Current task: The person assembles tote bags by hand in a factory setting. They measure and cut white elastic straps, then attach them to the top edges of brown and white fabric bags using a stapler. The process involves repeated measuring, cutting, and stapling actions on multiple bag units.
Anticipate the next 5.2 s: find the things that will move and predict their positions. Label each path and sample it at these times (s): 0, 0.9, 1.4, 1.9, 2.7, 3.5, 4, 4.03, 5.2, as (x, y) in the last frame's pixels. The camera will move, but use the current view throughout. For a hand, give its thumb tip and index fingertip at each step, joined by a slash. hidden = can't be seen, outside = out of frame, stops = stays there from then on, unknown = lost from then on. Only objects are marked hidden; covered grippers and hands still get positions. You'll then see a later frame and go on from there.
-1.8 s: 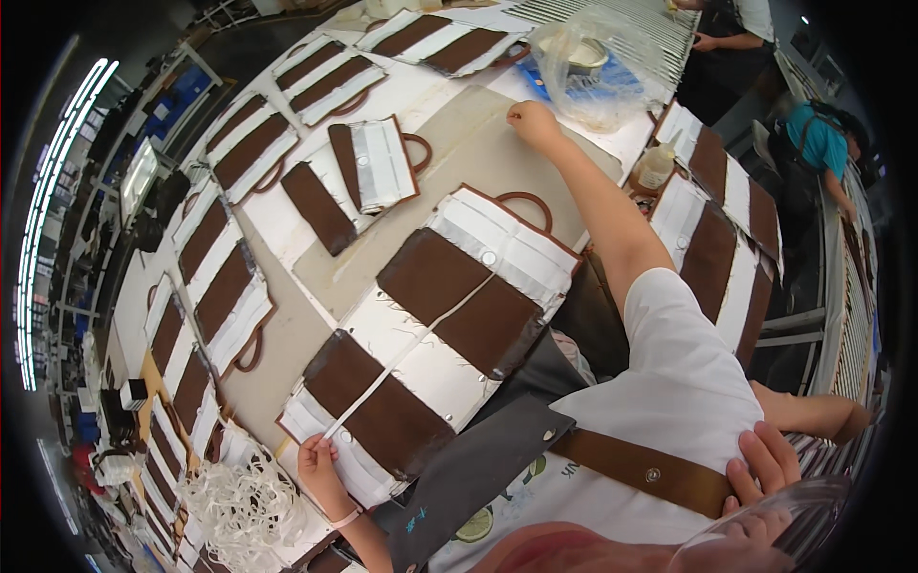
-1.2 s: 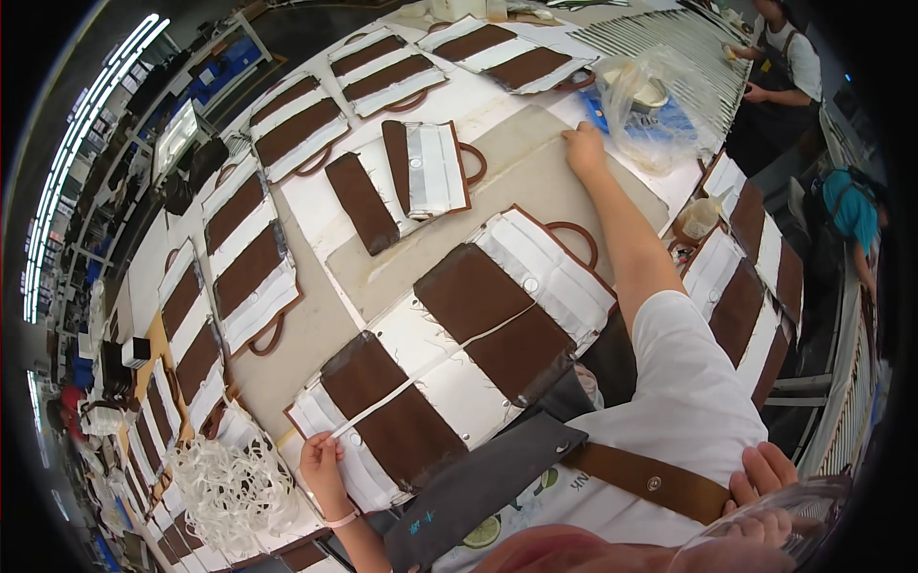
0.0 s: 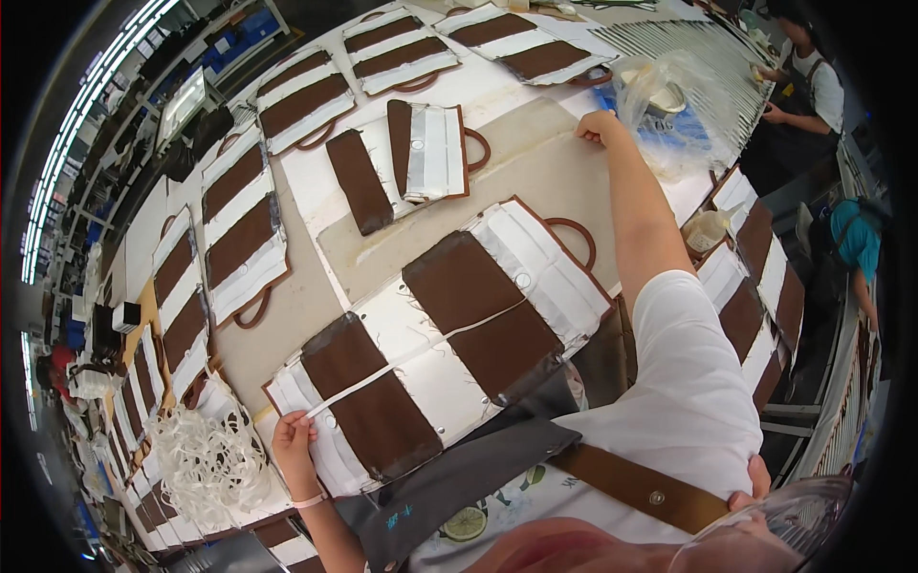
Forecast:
white elastic strap: (426, 347) (427, 340) (427, 341) (426, 331) (419, 332) (424, 336) (399, 323) (403, 325) (323, 345)
left hand: (302, 418)/(303, 414) (307, 410)/(308, 405) (304, 413)/(306, 410) (297, 408)/(300, 406) (296, 407)/(297, 405) (299, 408)/(300, 403) (284, 397)/(286, 393) (288, 395)/(289, 392) (324, 394)/(302, 374)
right hand: (573, 136)/(582, 135) (582, 143)/(576, 145) (556, 270)/(545, 257) (563, 245)/(569, 248) (554, 246)/(564, 247) (555, 252)/(564, 249) (556, 222)/(562, 223) (558, 222)/(562, 222) (297, 383)/(305, 384)

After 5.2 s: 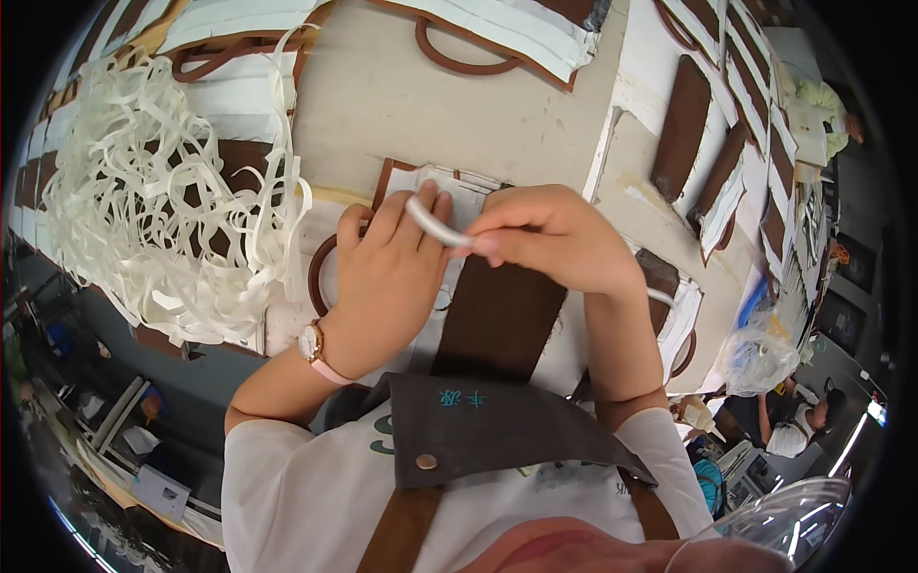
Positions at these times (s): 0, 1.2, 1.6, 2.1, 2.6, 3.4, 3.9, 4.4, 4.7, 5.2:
white elastic strap: (552, 242) (567, 230) (570, 229) (579, 241) (577, 250) (530, 215) (532, 209) (598, 253) (596, 235) (600, 250)
left hand: (440, 248)/(443, 202) (441, 255)/(444, 189) (442, 254)/(443, 189) (447, 262)/(446, 190) (435, 258)/(443, 187) (449, 235)/(446, 156) (442, 227)/(450, 179) (469, 258)/(476, 202) (473, 265)/(481, 204) (469, 266)/(483, 204)
right hand: (481, 254)/(471, 249) (481, 191)/(494, 202) (527, 230)/(505, 206) (522, 221)/(502, 202) (509, 224)/(490, 206) (468, 189)/(462, 187) (467, 185)/(458, 179) (558, 233)/(562, 229) (579, 221)/(581, 237) (576, 238)/(584, 247)

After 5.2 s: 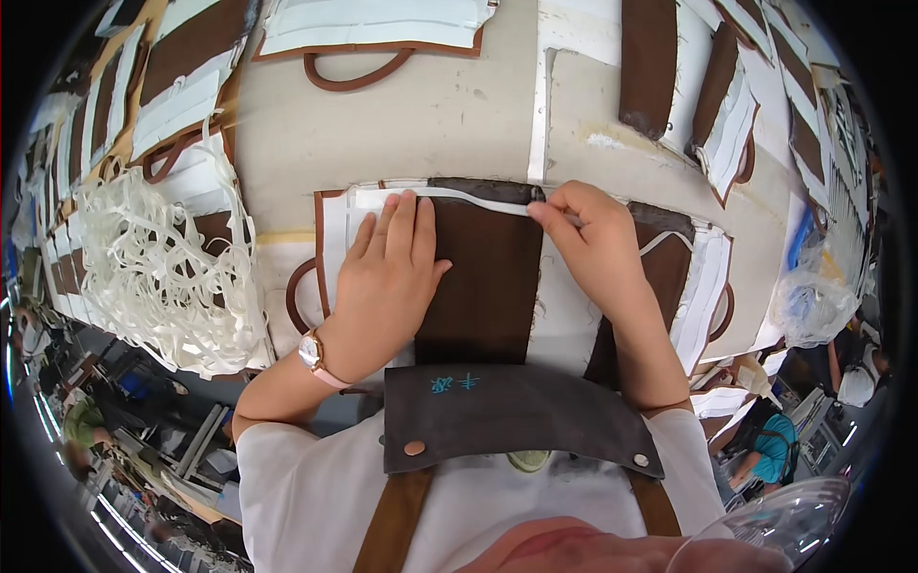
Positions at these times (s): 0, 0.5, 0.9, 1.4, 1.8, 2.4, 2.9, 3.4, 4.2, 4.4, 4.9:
white elastic strap: (571, 219) (572, 214) (577, 210) (576, 211) (570, 210) (557, 212) (550, 193) (526, 177) (551, 166) (554, 152) (546, 166)
left hand: (435, 265)/(425, 204) (427, 260)/(424, 202) (426, 257)/(432, 192) (427, 252)/(456, 194) (436, 244)/(461, 194) (513, 270)/(517, 185) (511, 251)/(512, 170) (494, 232)/(493, 159) (524, 226)/(517, 154) unknown
right hand: (537, 212)/(553, 219) (555, 209)/(568, 219) (557, 202)/(569, 214) (556, 201)/(568, 215) (550, 201)/(564, 213) (542, 204)/(552, 208) (537, 189)/(545, 190) (508, 185)/(508, 170) (544, 157)/(551, 157) (547, 155)/(553, 155) (543, 163)/(546, 158)

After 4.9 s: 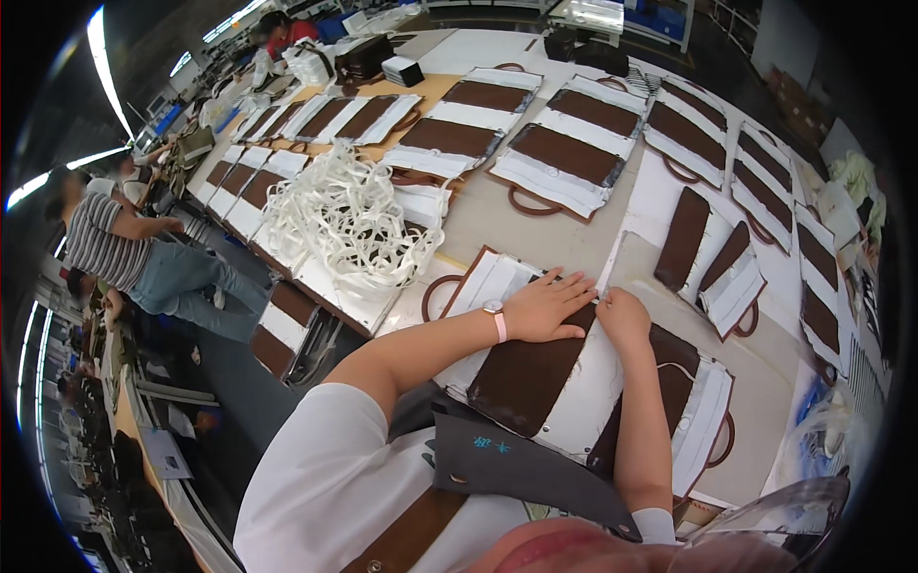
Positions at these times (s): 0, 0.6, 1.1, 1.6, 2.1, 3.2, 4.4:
white elastic strap: (607, 304) (606, 309) (608, 310) (622, 317) (619, 308) stops

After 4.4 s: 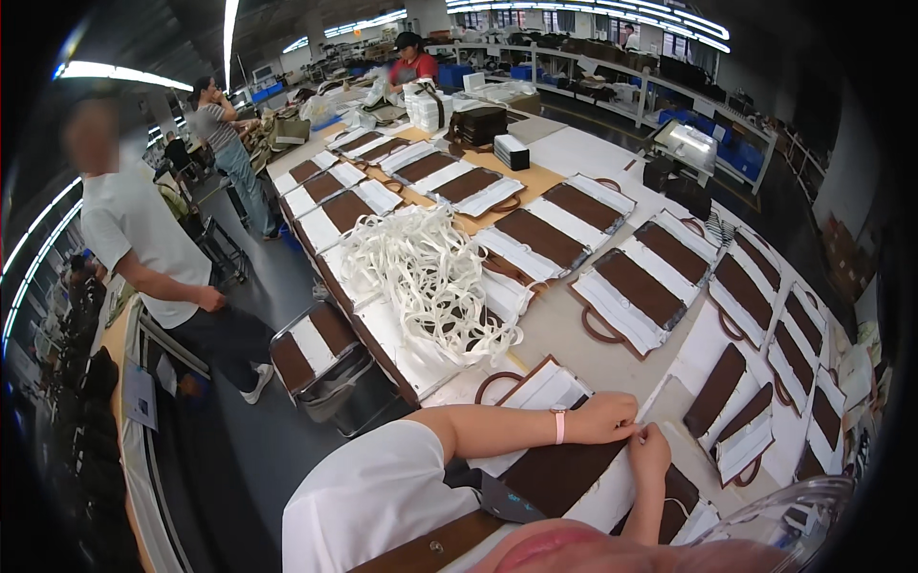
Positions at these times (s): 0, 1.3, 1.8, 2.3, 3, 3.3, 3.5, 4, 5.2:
left hand: (633, 429)/(621, 423) (625, 422)/(624, 426) (633, 426)/(634, 427) (631, 427)/(625, 426) (618, 420)/(633, 421) stops

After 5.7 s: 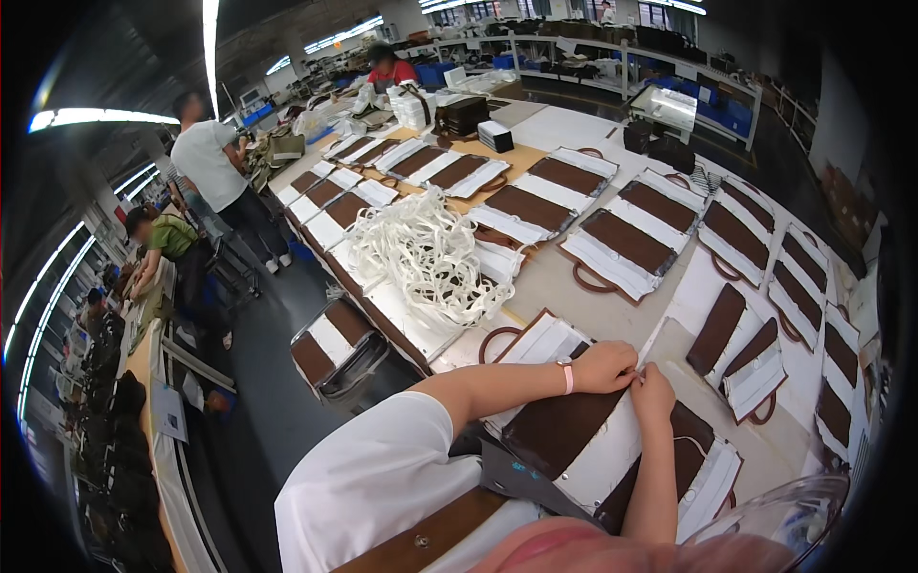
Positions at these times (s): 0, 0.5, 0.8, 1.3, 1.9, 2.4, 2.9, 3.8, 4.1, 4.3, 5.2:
white elastic strap: (643, 378) (638, 379) (633, 381) (630, 380) (631, 379) (623, 390) (628, 374) (623, 372) (625, 374) (622, 377) (629, 383)
left hand: (629, 377)/(624, 370) (628, 367)/(631, 364) (625, 369)/(625, 366) (627, 367)/(618, 365) (629, 367)/(619, 371) (613, 430)/(610, 421) (615, 412)/(609, 406) (616, 409)/(609, 406) (616, 408)/(607, 406) (617, 407)/(607, 405) (624, 410)/(610, 407)
right hand: (635, 377)/(642, 376) (629, 377)/(638, 377) (628, 378)/(635, 377) (625, 375)/(631, 376) (624, 381)/(631, 381) (619, 390)/(626, 389) (617, 376)/(623, 375) (617, 376)/(622, 372) (614, 380)/(620, 375) (616, 381)/(622, 377) (621, 383)/(627, 384)

